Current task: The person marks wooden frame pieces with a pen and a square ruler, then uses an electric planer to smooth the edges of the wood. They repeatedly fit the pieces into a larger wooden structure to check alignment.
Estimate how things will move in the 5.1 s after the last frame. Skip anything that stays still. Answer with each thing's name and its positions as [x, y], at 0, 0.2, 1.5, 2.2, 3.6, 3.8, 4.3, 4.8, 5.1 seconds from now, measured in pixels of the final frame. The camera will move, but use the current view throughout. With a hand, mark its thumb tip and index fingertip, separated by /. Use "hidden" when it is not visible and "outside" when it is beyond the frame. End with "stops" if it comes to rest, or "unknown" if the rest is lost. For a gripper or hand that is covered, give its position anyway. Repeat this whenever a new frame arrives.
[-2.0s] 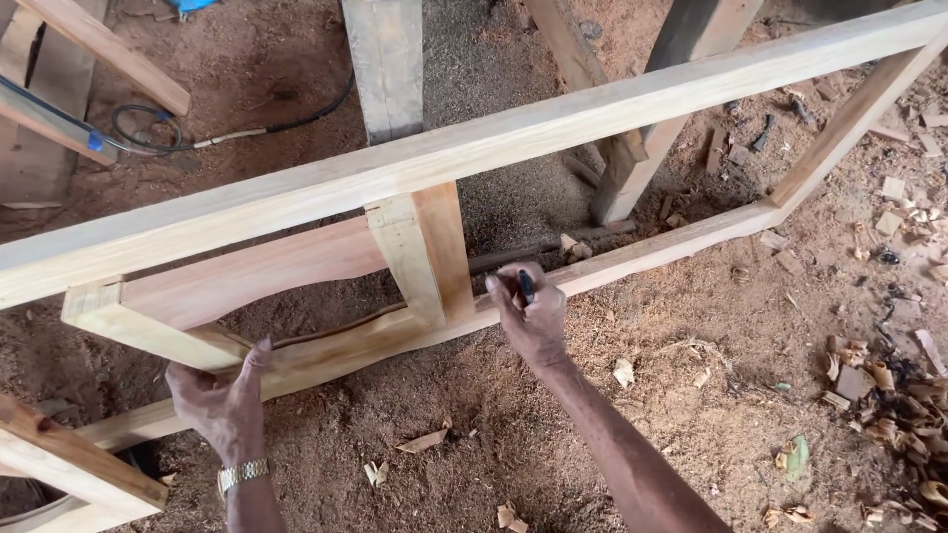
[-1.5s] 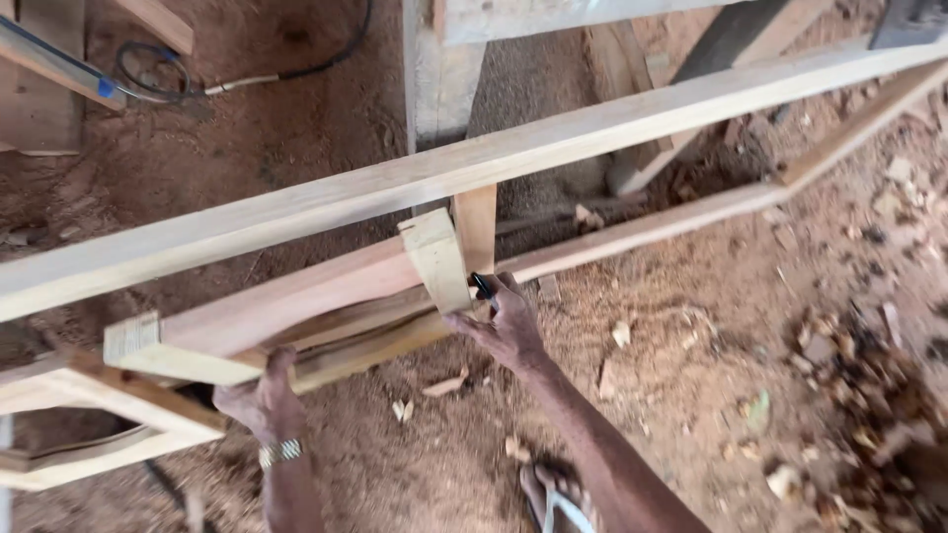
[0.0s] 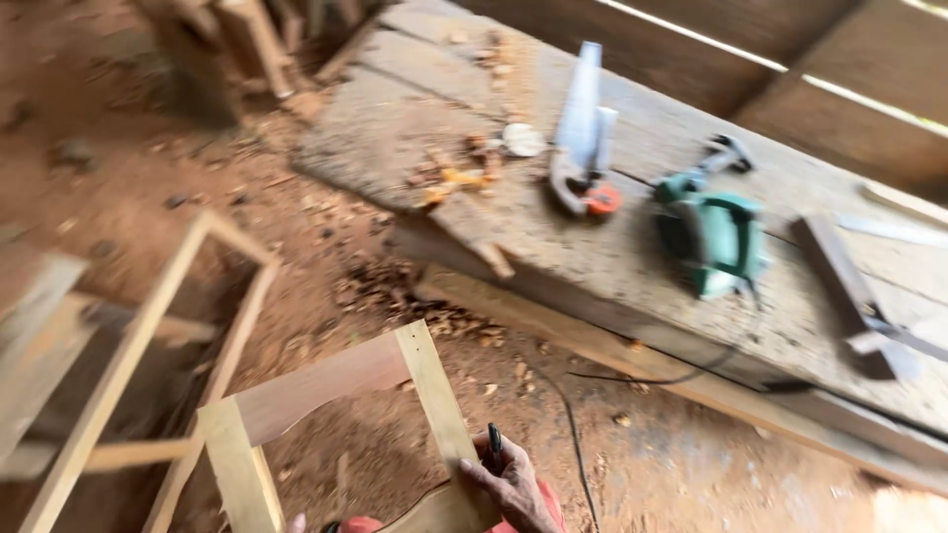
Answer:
small wooden frame with curved rails: [348, 452] [512, 384] outside [906, 343] stops
black pen: [495, 441] [652, 397] outside outside outside outside outside outside outside
black metal square ruler: hidden outside outside outside [939, 314] [932, 307] stops
right hand: [466, 463]/[468, 447] [629, 406]/[623, 397] outside outside outside outside outside outside outside

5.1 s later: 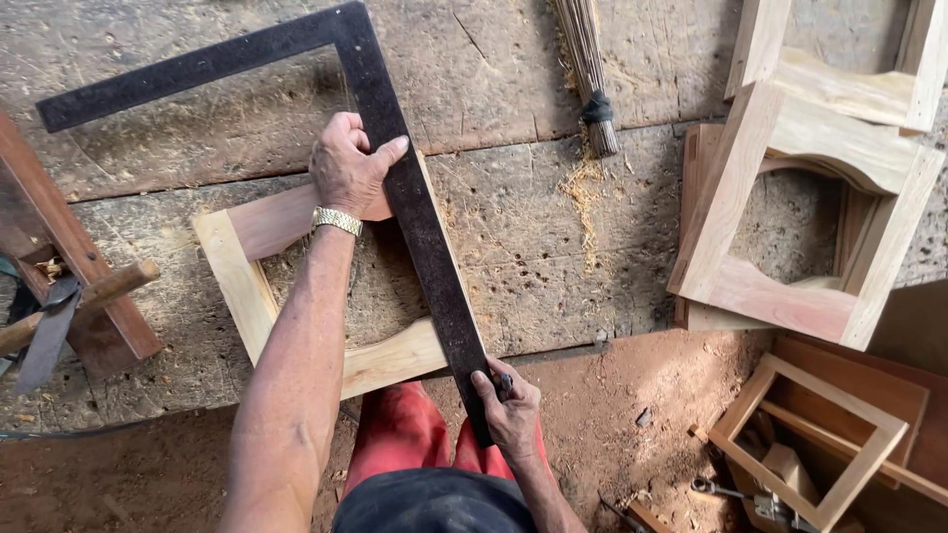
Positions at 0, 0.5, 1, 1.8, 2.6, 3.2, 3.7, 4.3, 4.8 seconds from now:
black pen: [504, 383] [506, 382] [507, 383] [512, 378] [466, 198] [468, 189] [535, 371] [539, 366] [617, 309]
black metal square ruler: [403, 170] [405, 170] [403, 169] [407, 169] [402, 171] [402, 162] [408, 175] [425, 175] [541, 130]
left hand: [406, 143]/[368, 136] [409, 145]/[372, 137] [409, 144]/[371, 136] [445, 274]/[401, 143] [440, 275]/[398, 147] [443, 272]/[400, 142] [443, 274]/[400, 144] [419, 302]/[353, 260] [488, 305]/[430, 293]
right hand: [477, 375]/[486, 357] [477, 374]/[484, 356] [477, 374]/[484, 357] [481, 374]/[490, 356] [438, 170]/[433, 154] [447, 165]/[432, 152] [509, 347]/[492, 343] [509, 382]/[527, 352] [589, 319]/[627, 290]

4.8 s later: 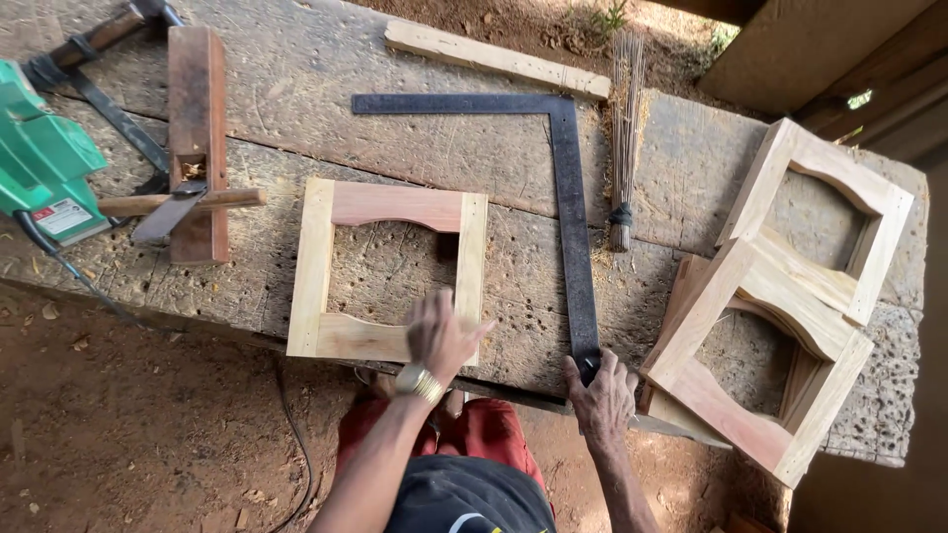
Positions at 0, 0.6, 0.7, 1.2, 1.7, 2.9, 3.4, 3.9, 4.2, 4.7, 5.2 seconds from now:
small wooden frame with curved rails: [388, 272] [375, 327] [286, 407] outside outside outside outside [99, 273] outside outside outside
black pen: [590, 366] [556, 280] [559, 283] hidden hidden hidden hidden hidden hidden hidden hidden
black metal square ruler: [573, 207] [472, 109] stops
green electric planer: [41, 160] [41, 160] [41, 160] [41, 160] [10, 149] [28, 270] outside outside outside outside outside
left hand: [489, 324]/[447, 297] [429, 368]/[399, 318] [293, 468]/[276, 400] outside outside outside [26, 279]/[45, 270] [75, 281]/[81, 283] [7, 272]/[19, 272] [49, 285]/[66, 280] [2, 287]/[3, 291]
right hand: [565, 366]/[601, 354] [556, 298]/[568, 275] [549, 300]/[572, 282] [157, 347]/[164, 306] outside outside outside outside outside outside outside

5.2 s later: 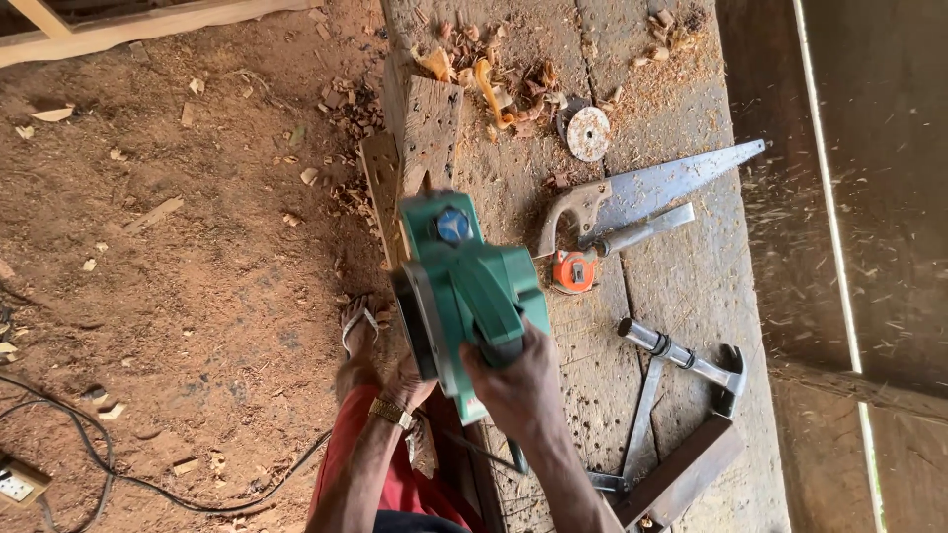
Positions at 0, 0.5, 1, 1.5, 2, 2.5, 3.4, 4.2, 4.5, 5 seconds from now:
small wooden frame with curved rails: [448, 287] [455, 308] [356, 370] [453, 297] [450, 298] [438, 271] [443, 289] [447, 294] [449, 296] [402, 319]
green electric planer: [471, 303] [626, 466] outside [605, 515] [555, 521] [525, 444] [546, 515] [497, 317] [566, 273] [636, 530]
left hand: [442, 351]/[440, 354] [445, 293]/[466, 273] [403, 385]/[381, 378] [444, 249]/[448, 275] [431, 330]/[449, 317] [448, 362]/[455, 339] [449, 345]/[450, 322] [445, 365]/[449, 355] [470, 399]/[450, 331] [385, 381]/[358, 349]
right hand: [464, 350]/[476, 349] [612, 479]/[621, 440] outside [638, 531]/[592, 502] outside/[547, 506] [507, 488]/[515, 458] outside/[540, 507] [476, 354]/[487, 350] [537, 307]/[548, 291] [595, 495]/[600, 493]

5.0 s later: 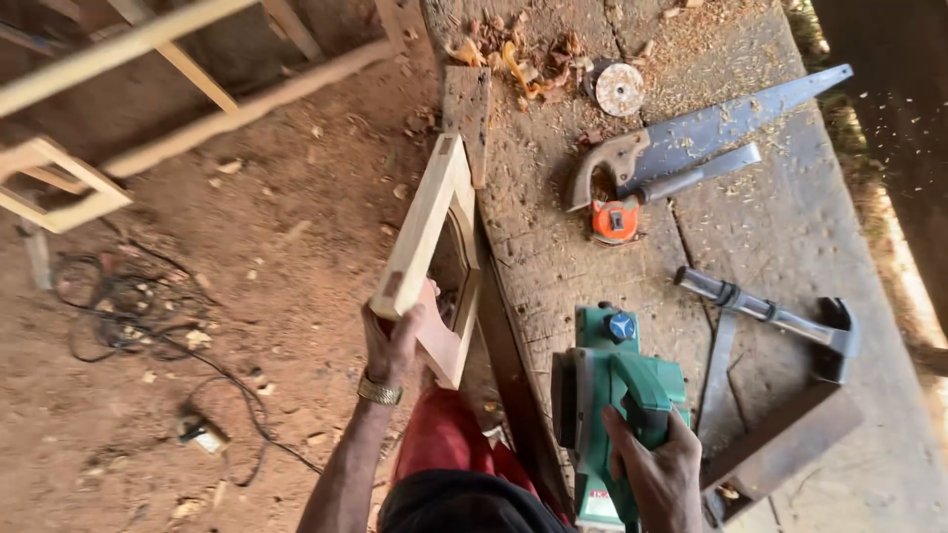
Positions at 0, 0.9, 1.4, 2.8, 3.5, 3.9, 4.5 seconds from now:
small wooden frame with curved rails: [432, 259] [484, 248] [482, 247] [475, 243] [452, 274] [465, 266] [471, 254]
green electric planer: [619, 412] [609, 417] [562, 422] [529, 253] [609, 445] [609, 425] [607, 419]
left hand: [417, 309]/[399, 287] [534, 335]/[496, 284] [526, 330]/[502, 294] [518, 332]/[505, 310] [458, 248]/[444, 211] [488, 250]/[469, 223] [510, 318]/[481, 271]
right hand: [607, 408]/[618, 412] [655, 464]/[633, 440] [552, 481]/[574, 442] [527, 294]/[547, 268] [625, 433]/[610, 458] [620, 398]/[608, 429] [642, 414]/[614, 431]

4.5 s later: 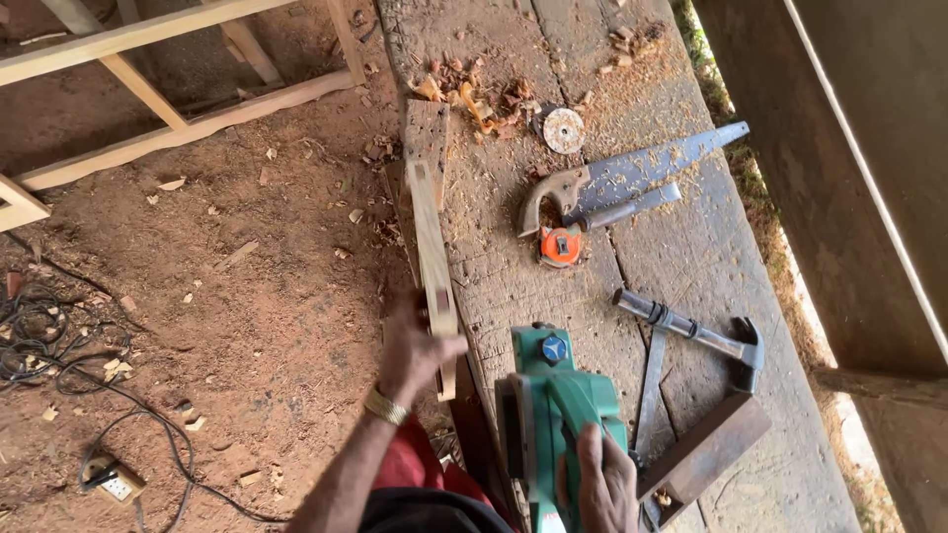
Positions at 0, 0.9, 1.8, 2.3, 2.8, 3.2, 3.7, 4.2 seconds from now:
small wooden frame with curved rails: [432, 274] [442, 269] [433, 248] [473, 375] [437, 267] [438, 264] [429, 239] [461, 372]
green electric planer: [560, 429] hidden [480, 352] [430, 225] [468, 328] [497, 406] [456, 321] [419, 207]
left hand: [469, 335]/[442, 290] [484, 348]/[463, 328] [467, 351]/[462, 331] [474, 365]/[467, 350] [482, 348]/[467, 324] [477, 353]/[466, 325] [467, 369]/[461, 350] [473, 376]/[463, 351]

